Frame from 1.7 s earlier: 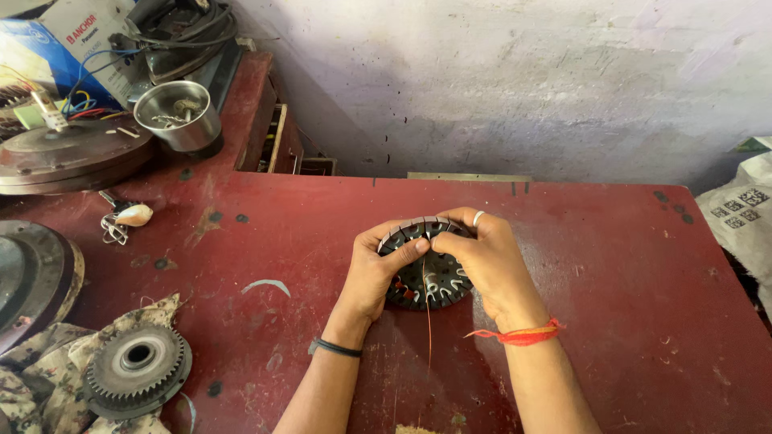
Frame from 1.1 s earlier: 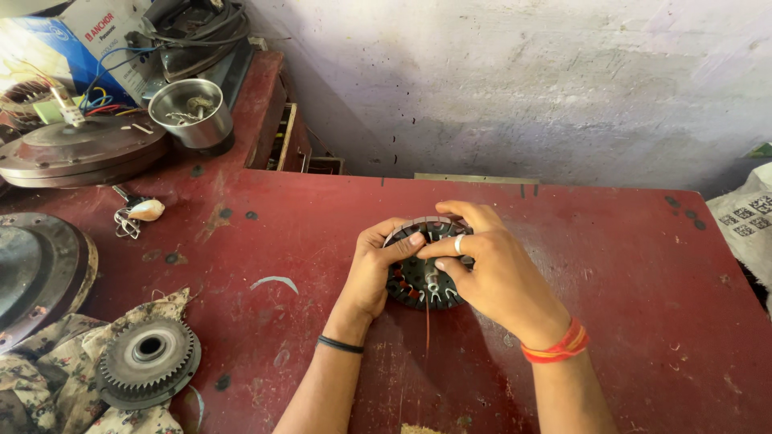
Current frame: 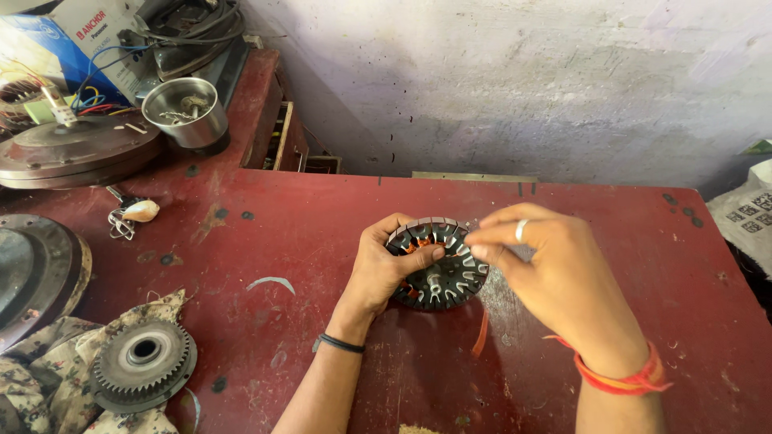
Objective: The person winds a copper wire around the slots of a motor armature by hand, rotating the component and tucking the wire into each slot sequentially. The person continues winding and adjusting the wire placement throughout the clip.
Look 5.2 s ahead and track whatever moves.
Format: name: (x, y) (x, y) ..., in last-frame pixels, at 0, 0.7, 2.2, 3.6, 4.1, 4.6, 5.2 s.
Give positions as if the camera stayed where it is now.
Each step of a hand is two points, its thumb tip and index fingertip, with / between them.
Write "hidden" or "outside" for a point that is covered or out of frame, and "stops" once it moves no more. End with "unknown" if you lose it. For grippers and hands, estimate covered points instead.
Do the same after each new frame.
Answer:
round slotted motor armature: (435, 264) (461, 281) (446, 271) (442, 269) (451, 270) (453, 265) (443, 271)
thin copper wire: (481, 332) (469, 359) (459, 354) (483, 362) (485, 339) (424, 284) (456, 253)
left hand: (441, 251)/(429, 238) (464, 284)/(464, 261) (450, 259)/(451, 210) (437, 251)/(451, 239) (441, 251)/(453, 232) (452, 249)/(453, 230) (443, 248)/(443, 232)
right hand: (481, 249)/(476, 235) (477, 225)/(479, 217) (466, 243)/(470, 244) (466, 265)/(464, 253) (467, 282)/(469, 282) (435, 361)/(436, 357) (475, 256)/(466, 240)

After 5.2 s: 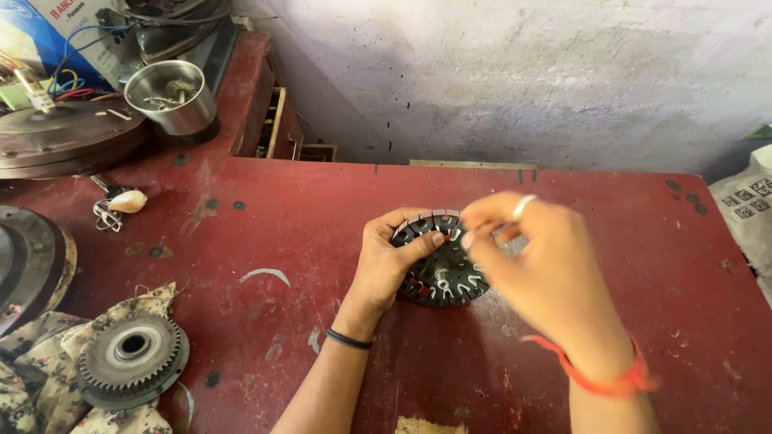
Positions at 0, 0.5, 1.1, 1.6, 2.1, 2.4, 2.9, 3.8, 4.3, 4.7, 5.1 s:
round slotted motor armature: (442, 260) (446, 259) (442, 260) (443, 259) (451, 263) (458, 268) (459, 268) (452, 259) (443, 260) (445, 259) (456, 252)
thin copper wire: (456, 241) (413, 315) (414, 318) (426, 379) (462, 350) (459, 351) (454, 347) (442, 334) (465, 344) (488, 352) (435, 268)
left hand: (441, 237)/(441, 220) (442, 233)/(443, 225) (425, 223)/(440, 219) (449, 244)/(444, 228) (455, 253)/(452, 234) (462, 267)/(466, 243) (458, 268)/(466, 237) (447, 242)/(457, 215) (434, 247)/(451, 199) (428, 246)/(454, 208) (441, 234)/(451, 213)
right hand: (475, 244)/(466, 227) (455, 237)/(450, 223) (455, 257)/(438, 238) (462, 284)/(455, 272) (492, 210)/(491, 201) (479, 218)/(478, 211) (479, 207)/(479, 205) (470, 227)/(470, 210) (454, 255)/(464, 254) (463, 247)/(472, 249) (416, 337)/(416, 336)

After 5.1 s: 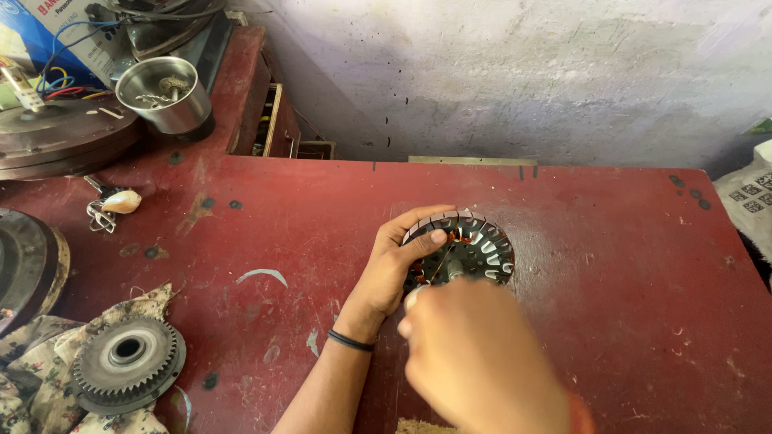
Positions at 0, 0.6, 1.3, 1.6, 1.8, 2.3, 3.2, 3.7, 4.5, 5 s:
round slotted motor armature: (458, 253) (458, 262) (454, 258) (452, 261) (452, 261) (455, 260) (460, 264) (453, 253) (421, 256) (427, 257)
thin copper wire: (437, 270) (466, 346) (465, 345) (457, 343) (461, 344) (459, 347) (465, 351) (448, 337) (400, 332) (405, 333)
left hand: (443, 235)/(453, 213) (442, 237)/(453, 219) (446, 236)/(444, 234) (450, 236)/(449, 227) (453, 238)/(448, 227) (453, 239)/(453, 227) (454, 243)/(453, 214) (452, 225)/(429, 198) (406, 217)/(430, 195) (422, 226)/(438, 193)
right hand: (418, 341)/(418, 339) (507, 232)/(510, 215) (465, 247)/(455, 221) (467, 232)/(458, 226) (465, 235)/(457, 226) (471, 238)/(464, 223) (486, 241)/(485, 222) (482, 234)/(474, 225) (439, 273)/(452, 235) (450, 261)/(450, 240)

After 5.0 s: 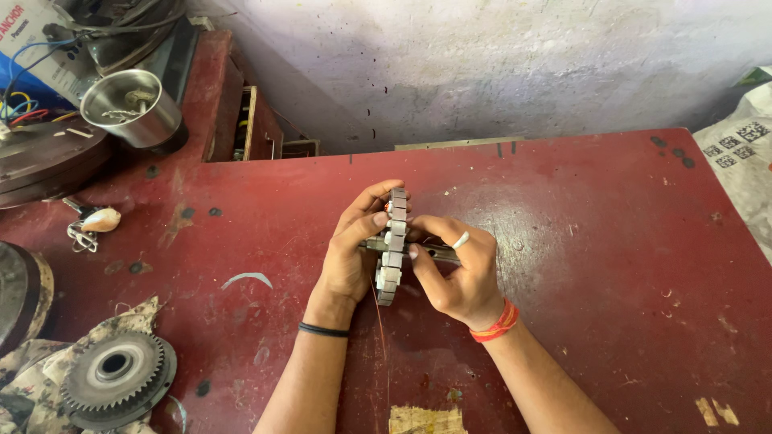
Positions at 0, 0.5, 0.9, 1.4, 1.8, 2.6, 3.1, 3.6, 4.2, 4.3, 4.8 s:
round slotted motor armature: (393, 246) (395, 247) (397, 248) (406, 232) (408, 236) (412, 225) (417, 232) (417, 233) (435, 230) stops
thin copper wire: (380, 323) (380, 322) (381, 325) (421, 313) (424, 318) (419, 259) (415, 211) (418, 211) (427, 209) (427, 209) (421, 210)
left hand: (385, 215)/(400, 181) (382, 222)/(401, 187) (386, 226)/(403, 187) (386, 208)/(375, 197) (392, 206)/(375, 190) (410, 312)/(408, 312) (408, 198)/(412, 217) (409, 199)/(408, 231) (433, 210)/(425, 237) (434, 212)/(426, 239) (416, 209)/(415, 231)
right hand: (414, 247)/(413, 226) (409, 246)/(415, 228) (419, 240)/(414, 226) (450, 219)/(445, 198) (444, 220)/(443, 193) (445, 230)/(408, 214) (422, 212)/(428, 203) (425, 208)/(434, 187) (441, 209)/(447, 181) (443, 211)/(446, 186) (449, 210)/(434, 202)

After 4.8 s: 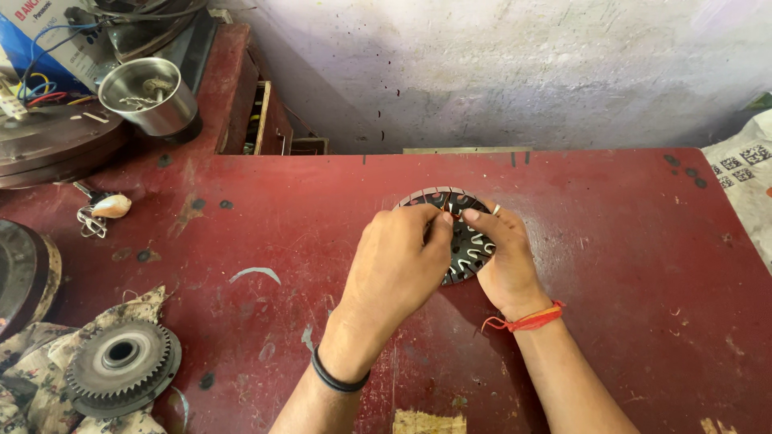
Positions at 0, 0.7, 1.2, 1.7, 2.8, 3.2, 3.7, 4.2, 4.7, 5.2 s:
round slotted motor armature: (456, 235) (447, 233) (449, 235) (447, 236) (439, 235) (439, 235) (441, 235) (442, 235) (436, 233) (446, 235)
thin copper wire: (450, 215) (449, 233) (449, 236) (443, 217) (424, 220) (423, 219) (425, 218) (439, 239) (424, 381) (448, 208)
left hand: (446, 213)/(441, 235) (456, 248)/(438, 270) (449, 258)/(425, 281) (417, 242)/(437, 224) (406, 254)/(420, 241) (406, 250)/(416, 252) (419, 250)/(421, 258) (423, 265)/(420, 276) (465, 338)/(480, 342) (443, 194)/(448, 212)
right hand: (472, 216)/(458, 208) (470, 215)/(455, 210) (475, 214)/(466, 207) (465, 225)/(460, 217) (451, 224)/(451, 220) (450, 222)/(448, 214) (456, 217)/(455, 207) (451, 216)/(453, 212) (447, 218)/(453, 193) (459, 217)/(451, 209)

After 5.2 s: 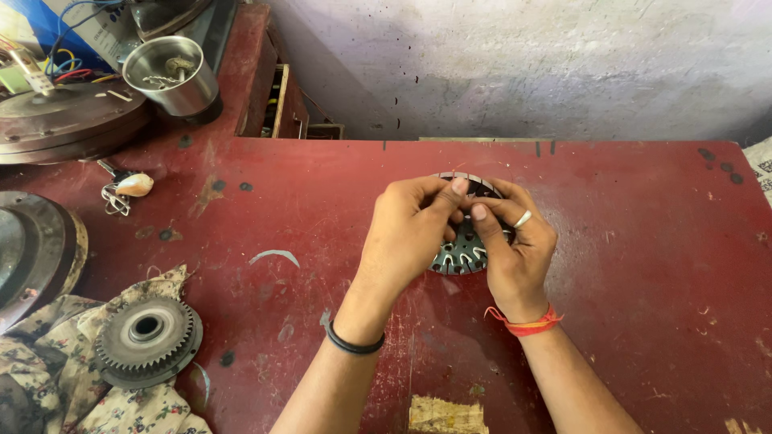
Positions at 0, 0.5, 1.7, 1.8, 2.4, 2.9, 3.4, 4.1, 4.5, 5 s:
thin copper wire: (466, 199) (461, 200) (456, 206) (454, 205) (452, 214) (453, 211) (466, 250) (463, 208) (466, 205) (466, 196)
left hand: (461, 184)/(466, 203) (430, 186)/(450, 201) (448, 210)/(435, 233) (442, 216)/(442, 218) (428, 237)/(445, 232) (432, 242)/(442, 247) (457, 290)/(475, 287) (454, 195)/(453, 221) (465, 187)/(452, 223) (456, 185)/(449, 182)
right hand: (477, 208)/(469, 200) (474, 205)/(494, 190) (471, 215)/(469, 200) (473, 211)/(471, 206) (483, 213)/(479, 200) (479, 209)/(474, 203) (474, 208)/(476, 199) (470, 226)/(465, 206) (470, 237)/(473, 201) (483, 200)/(492, 195)

